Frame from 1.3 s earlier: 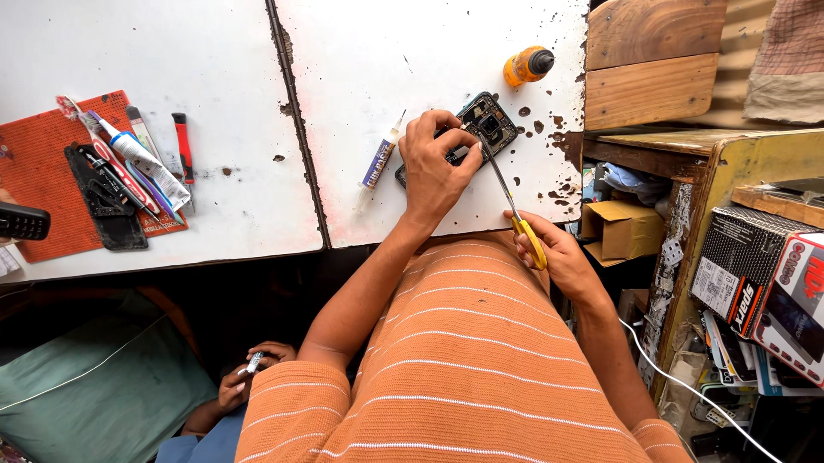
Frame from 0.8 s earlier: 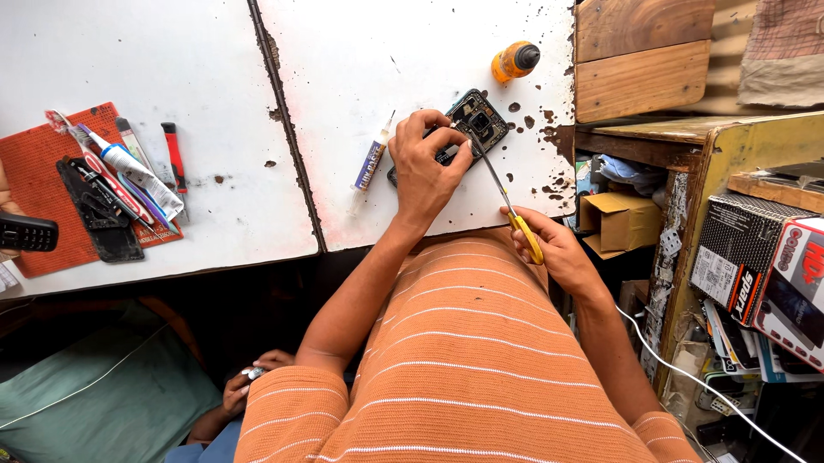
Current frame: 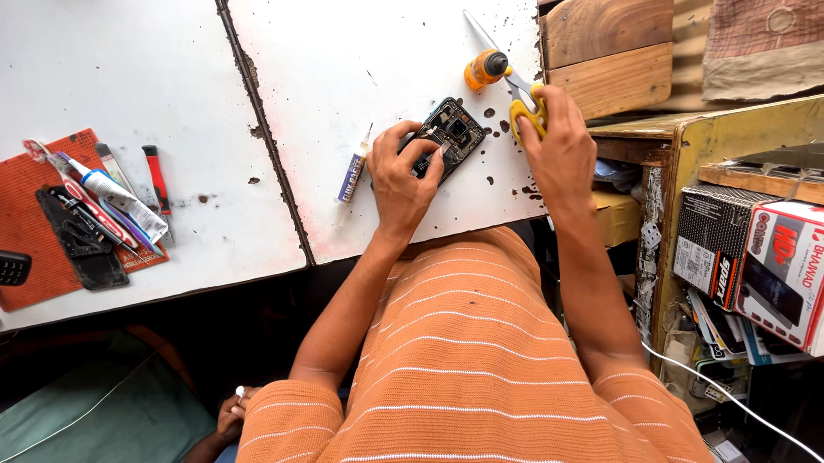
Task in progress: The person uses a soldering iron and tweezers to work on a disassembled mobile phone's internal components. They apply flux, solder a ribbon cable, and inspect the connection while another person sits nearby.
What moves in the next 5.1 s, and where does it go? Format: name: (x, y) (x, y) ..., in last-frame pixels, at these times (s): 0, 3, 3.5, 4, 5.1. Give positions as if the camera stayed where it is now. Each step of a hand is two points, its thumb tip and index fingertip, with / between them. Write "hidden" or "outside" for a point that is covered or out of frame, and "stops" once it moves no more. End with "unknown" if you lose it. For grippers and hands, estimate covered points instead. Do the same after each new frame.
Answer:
yellow-handled scissors: (518, 87) hidden hidden hidden (494, 74)
right hand: (521, 120)/(540, 97) outside outside outside (340, 171)/(335, 170)

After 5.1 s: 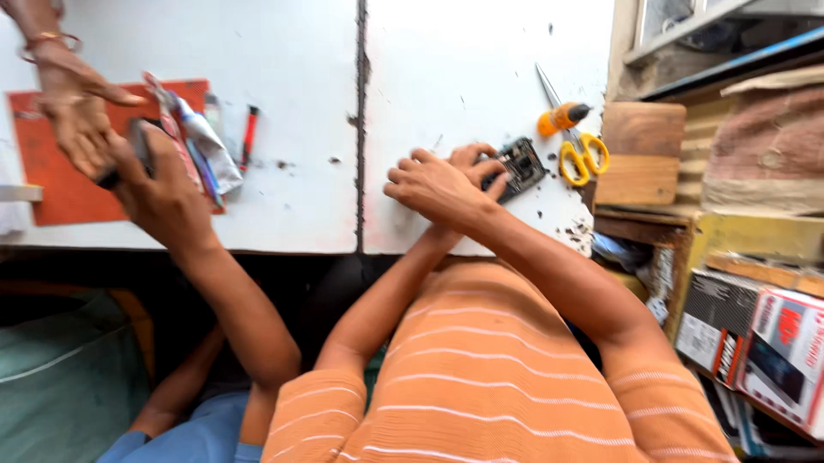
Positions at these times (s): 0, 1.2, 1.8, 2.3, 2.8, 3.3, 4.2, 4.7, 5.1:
left hand: (509, 177)/(504, 167) (514, 196)/(512, 194) stops
right hand: (411, 188)/(406, 185) (651, 177)/(626, 201) stops

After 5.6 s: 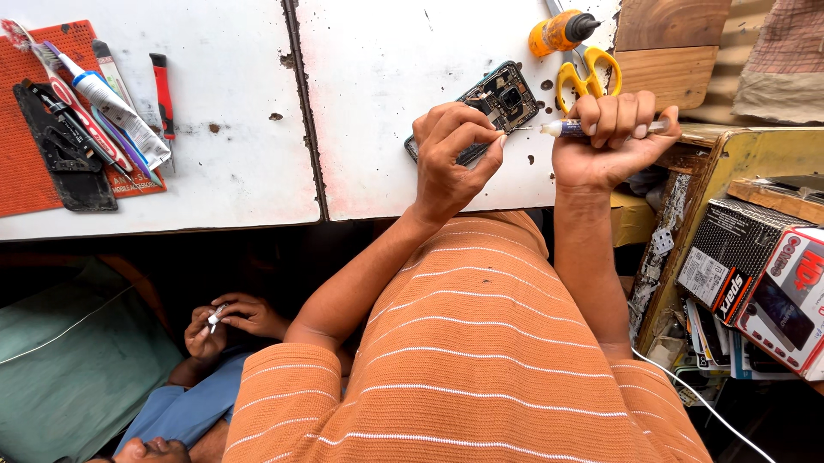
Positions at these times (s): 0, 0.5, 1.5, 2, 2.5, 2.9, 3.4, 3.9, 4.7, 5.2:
flux paste syringe with blue label: (594, 127) (428, 85) hidden hidden hidden (394, 130) stops
green and black soldering iron: hidden hidden hidden outside outside (599, 181) (544, 169) stops
left hand: (501, 143)/(495, 147) (492, 147)/(478, 124) (479, 106)/(476, 99) unknown
right hand: (680, 104)/(641, 132) (421, 115)/(410, 81) outside outside outside (616, 185)/(608, 180) (551, 172)/(561, 165) (551, 181)/(563, 170) stops

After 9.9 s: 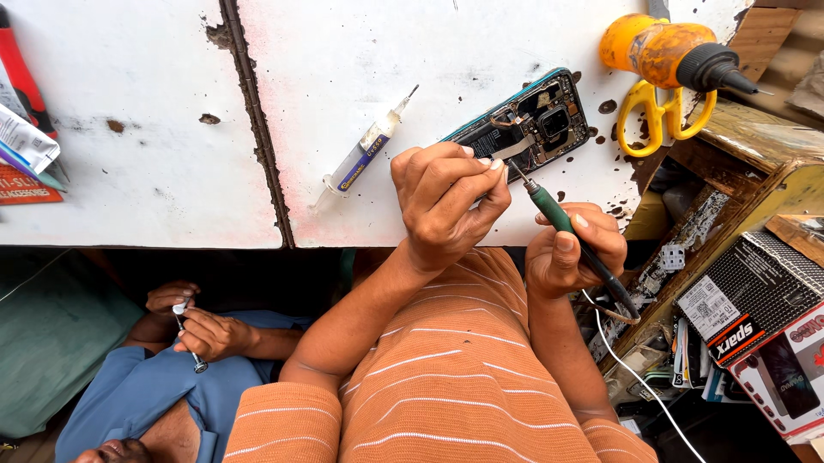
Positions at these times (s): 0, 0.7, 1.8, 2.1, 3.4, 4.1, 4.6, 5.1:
right hand: (570, 235)/(581, 223) (569, 235)/(581, 222) (572, 236)/(581, 226) (573, 234)/(582, 224) (539, 242)/(561, 231) (539, 241)/(561, 233) (564, 246)/(581, 227) (583, 248)/(584, 221)

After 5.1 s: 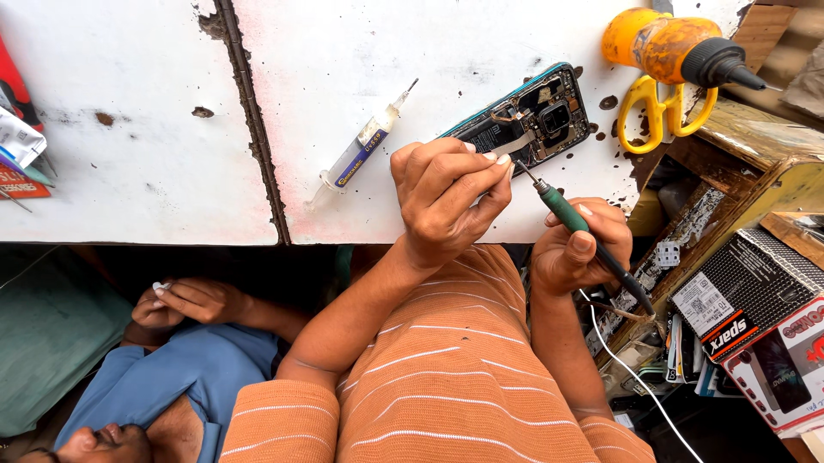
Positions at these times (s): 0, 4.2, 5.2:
green and black soldering iron: (573, 221) outside (608, 195)
left hand: (507, 163)/(502, 171) (528, 126)/(508, 177) (521, 138)/(514, 135)
right hand: (584, 242)/(584, 215) outside (606, 198)/(618, 175)

